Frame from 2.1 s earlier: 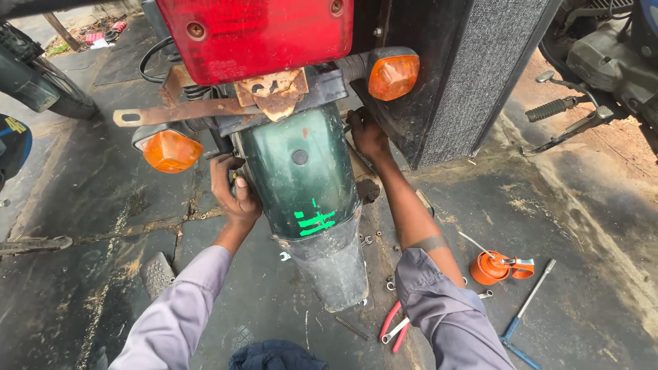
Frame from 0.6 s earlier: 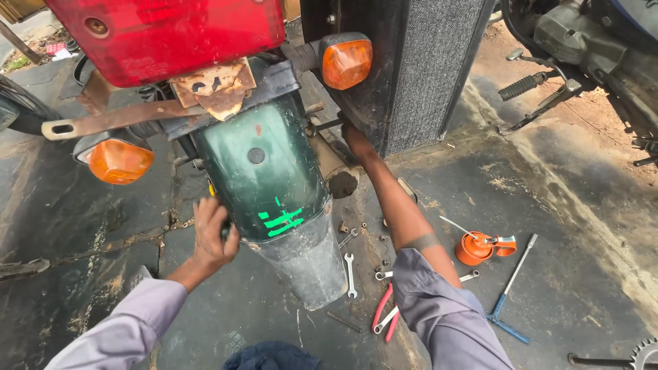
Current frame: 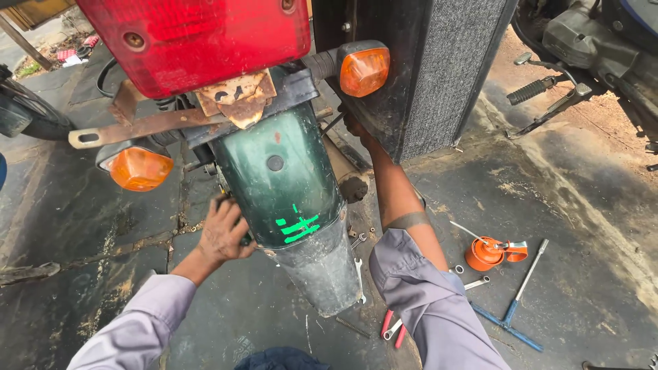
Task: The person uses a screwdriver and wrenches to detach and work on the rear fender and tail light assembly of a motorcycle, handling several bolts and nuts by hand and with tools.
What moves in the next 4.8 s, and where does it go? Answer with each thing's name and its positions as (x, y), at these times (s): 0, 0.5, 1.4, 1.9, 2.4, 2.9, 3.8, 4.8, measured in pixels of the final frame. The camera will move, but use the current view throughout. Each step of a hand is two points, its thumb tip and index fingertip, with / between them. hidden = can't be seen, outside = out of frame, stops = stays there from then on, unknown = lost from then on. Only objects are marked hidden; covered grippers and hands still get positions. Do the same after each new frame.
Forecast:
green and yellow screwdriver: (245, 236) (228, 199) (238, 220) (234, 204) (237, 210) (233, 210) (226, 189) (228, 203)
dark metal wrench: (332, 123) (338, 130) (336, 113) (341, 114) (345, 116) (324, 117) (351, 136) (322, 136)
left hand: (256, 240)/(252, 214) (244, 192)/(225, 176) (255, 208)/(254, 187) (251, 196)/(251, 180) (257, 202)/(255, 183) (250, 199)/(250, 182) (241, 177)/(238, 174) (243, 187)/(245, 174)
right hand: (347, 103)/(341, 107) (350, 131)/(346, 130) (358, 96)/(352, 95) (346, 175)/(340, 165) (366, 102)/(360, 98) (340, 78)/(335, 75) (360, 142)/(359, 133) (342, 152)/(340, 145)

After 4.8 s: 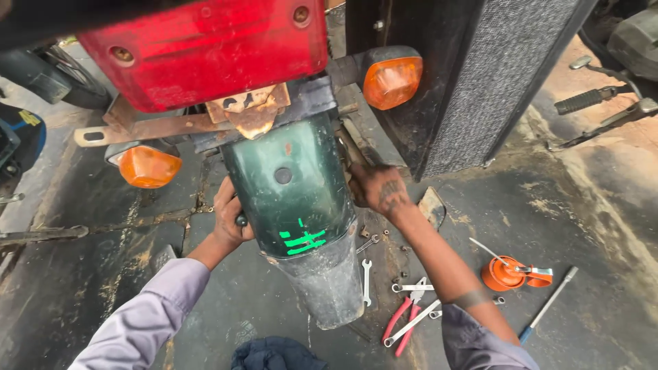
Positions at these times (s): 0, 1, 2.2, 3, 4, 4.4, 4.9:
green and yellow screwdriver: (242, 218) (247, 218) (253, 234) (241, 220) (259, 238) (257, 235) (253, 226)
dark metal wrench: (343, 156) (359, 127) (362, 123) (357, 149) (356, 153) (371, 134) (352, 121)
left hand: (258, 204)/(261, 191) (269, 213)/(264, 196) (268, 234)/(270, 210) (261, 208)/(261, 193) (280, 235)/(282, 207) (278, 228)/(282, 208) (274, 232)/(273, 211)
right hand: (362, 175)/(361, 168) (372, 122)/(369, 116) (397, 108)/(397, 102) (374, 161)/(369, 152) (373, 167)/(369, 158) (395, 127)/(388, 122) (369, 98)/(360, 100)

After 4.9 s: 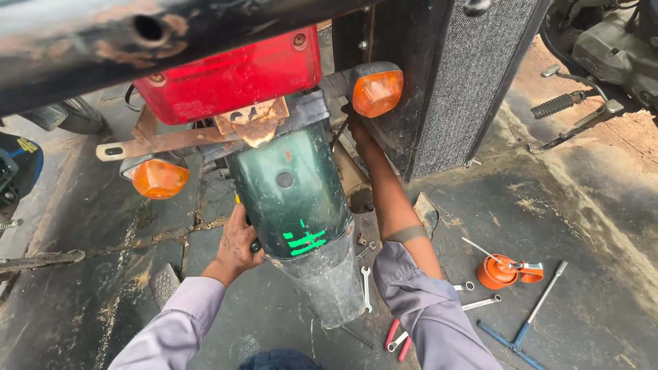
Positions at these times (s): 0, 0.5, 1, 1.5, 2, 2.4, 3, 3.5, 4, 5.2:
dark metal wrench: (338, 134) (354, 170) (346, 140) (336, 138) (362, 143) (342, 138) (348, 134) (348, 145) (353, 134) (340, 136)
left hand: (273, 242)/(271, 223) (266, 228)/(268, 213) (280, 243)/(279, 223) (274, 236)/(276, 218) (270, 223)/(270, 208) (267, 262)/(280, 229) (276, 244)/(272, 225) (264, 228)/(259, 220) (269, 246)/(275, 222) (268, 255)/(277, 220)
right hand: (352, 111)/(343, 113) (370, 175)/(369, 168) (361, 121)/(358, 126) (345, 124)/(344, 121) (378, 138)/(378, 136) (368, 113)/(370, 107) (360, 120)/(356, 123) (358, 142)/(354, 139) (366, 124)/(364, 127) (358, 118)/(365, 106)

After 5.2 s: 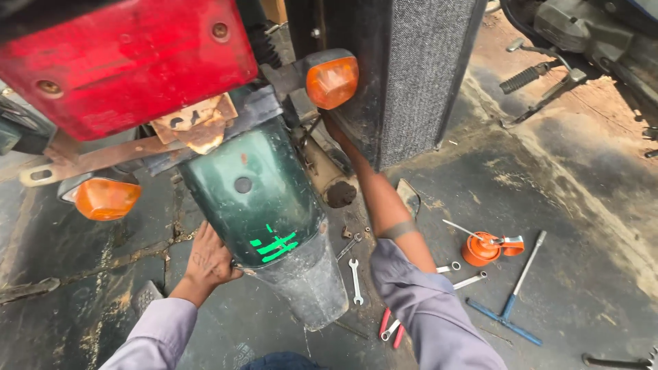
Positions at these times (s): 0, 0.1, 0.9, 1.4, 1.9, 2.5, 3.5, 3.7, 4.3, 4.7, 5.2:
green and yellow screwdriver: hidden hidden (214, 224) (215, 224) (226, 241) (227, 252) (221, 235) (220, 241) (221, 246) (208, 229) (214, 224)
dark metal wrench: (309, 132) (310, 128) (310, 135) (332, 154) (329, 130) (314, 132) (310, 139) (312, 142) (312, 137) (315, 139) (329, 135)
left hand: (239, 270)/(245, 231) (240, 269)/(246, 232) (245, 267)/(244, 246) (223, 217)/(213, 206) (238, 241)/(232, 223) (243, 270)/(247, 241) (241, 268)/(246, 245) (235, 247)/(236, 223) (239, 259)/(240, 231) (217, 222)/(209, 205) (226, 220)/(221, 206)
right hand: (328, 112)/(335, 98) (327, 107)/(335, 98) (313, 106)/(313, 106) (338, 163)/(331, 151) (347, 126)/(345, 129) (321, 109)/(322, 115) (315, 120)/(320, 124) (315, 137)/(318, 135) (322, 125)/(315, 129) (320, 144)/(321, 139) (344, 123)/(340, 129)

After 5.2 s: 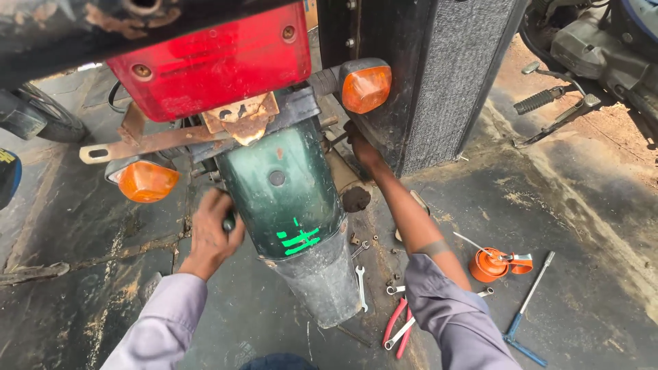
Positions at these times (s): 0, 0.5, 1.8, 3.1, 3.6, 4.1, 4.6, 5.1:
green and yellow screwdriver: (228, 220) (243, 244) (217, 214) (214, 202) (233, 224) (226, 218) (211, 206) (232, 224)
dark metal wrench: (337, 139) (323, 140) (339, 160) (329, 127) (323, 128) (329, 136) (321, 137) (331, 135)
left hand: (240, 216)/(235, 203) (259, 254)/(257, 231) (234, 204)/(226, 196) (230, 197)/(223, 189) (252, 232)/(241, 214) (241, 215)/(233, 201) (224, 198)/(214, 193) (250, 225)/(237, 211)
right hand: (351, 127)/(348, 133) (328, 119)/(327, 123) (338, 160)/(334, 152) (341, 117)/(338, 121) (328, 119)/(327, 121) (341, 125)/(340, 130) (327, 138)/(325, 137) (340, 124)/(336, 131)

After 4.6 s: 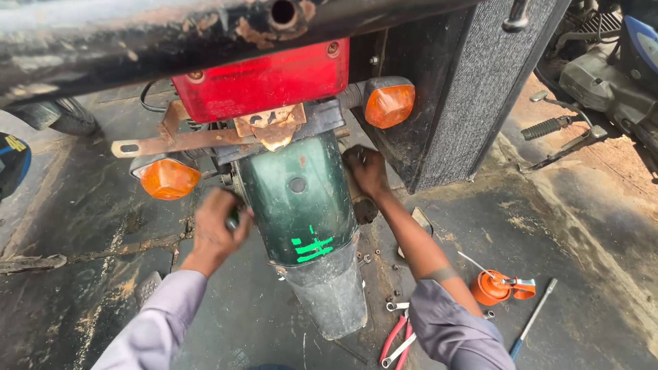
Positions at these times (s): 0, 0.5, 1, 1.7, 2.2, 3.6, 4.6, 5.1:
green and yellow screwdriver: (232, 218) (250, 238) (252, 244) (225, 201) (251, 234) (256, 235) (207, 196) (251, 216)
dark metal wrench: (345, 158) (356, 158) (354, 149) (350, 154) (356, 150) (364, 158) (350, 152) (363, 146)
left hand: (246, 212)/(237, 205) (268, 242)/(257, 225) (274, 260)/(261, 239) (247, 195)/(232, 196) (271, 239)/(257, 223) (278, 247)/(264, 229) (227, 187)/(212, 190) (258, 226)/(253, 205)
right hand: (352, 160)/(349, 158) (366, 148)/(361, 154) (361, 138)/(356, 146) (358, 150)/(351, 149) (356, 147)/(354, 148) (364, 161)/(355, 156) (369, 160)/(371, 154) (374, 139)/(373, 139)

